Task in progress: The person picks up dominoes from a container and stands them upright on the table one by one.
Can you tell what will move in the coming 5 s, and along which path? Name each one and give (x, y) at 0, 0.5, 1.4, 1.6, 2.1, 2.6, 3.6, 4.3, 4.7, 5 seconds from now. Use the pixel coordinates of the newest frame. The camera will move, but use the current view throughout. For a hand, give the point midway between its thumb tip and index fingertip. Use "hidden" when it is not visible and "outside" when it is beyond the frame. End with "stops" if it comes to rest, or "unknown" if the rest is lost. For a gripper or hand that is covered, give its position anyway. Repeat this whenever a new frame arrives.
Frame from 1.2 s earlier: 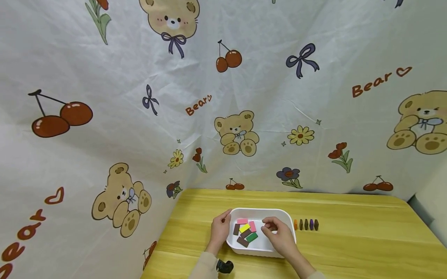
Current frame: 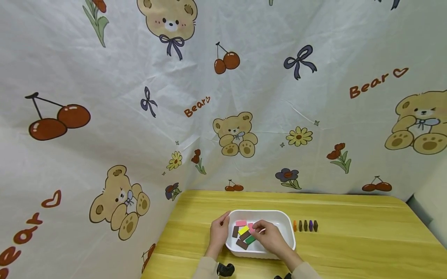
green domino: (250, 239) (250, 239) (250, 239) (250, 239) (251, 241) (250, 241) (251, 238) (253, 230) (254, 227) (257, 227)
right hand: (255, 233) (253, 235) (254, 240) (254, 242) (253, 245) (253, 246) (252, 242) (254, 232) (255, 229) (258, 230)

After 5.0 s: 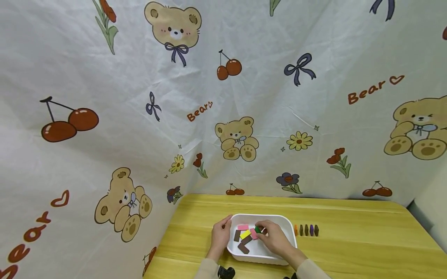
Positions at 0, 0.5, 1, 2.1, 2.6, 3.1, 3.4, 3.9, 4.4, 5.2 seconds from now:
green domino: (258, 230) (265, 232) (269, 231) (289, 228) (301, 230) (313, 233) (319, 235) (323, 235) (323, 230) (321, 229)
right hand: (260, 233) (266, 235) (271, 234) (290, 230) (303, 232) (315, 237) (322, 237) (326, 236) (326, 231) (325, 231)

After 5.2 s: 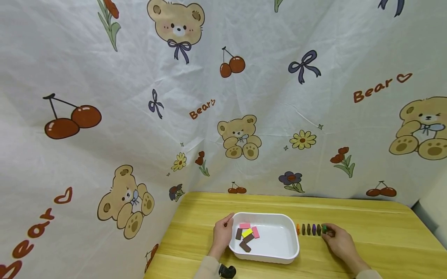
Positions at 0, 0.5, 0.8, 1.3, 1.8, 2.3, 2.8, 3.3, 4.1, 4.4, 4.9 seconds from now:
right hand: (328, 231) (328, 231) (329, 231) (330, 237) (317, 235) (305, 233) (288, 232) (270, 234) (262, 235) stops

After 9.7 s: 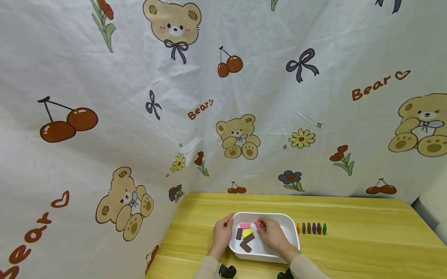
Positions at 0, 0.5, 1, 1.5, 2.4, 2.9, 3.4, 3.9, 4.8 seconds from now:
pink domino: (258, 225) (259, 225) (260, 229) (265, 231) (286, 230) (295, 230) (301, 231) (303, 236) (301, 237)
right hand: (260, 228) (262, 229) (263, 234) (268, 237) (288, 235) (297, 235) (303, 235) (306, 241) (304, 242)

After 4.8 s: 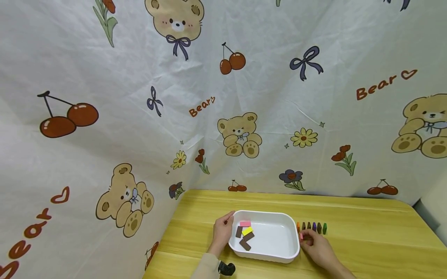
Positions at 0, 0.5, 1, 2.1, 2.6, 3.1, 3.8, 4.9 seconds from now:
right hand: (304, 241) (305, 242) (310, 240) (274, 234) (267, 235) (262, 235) (258, 234) (256, 236)

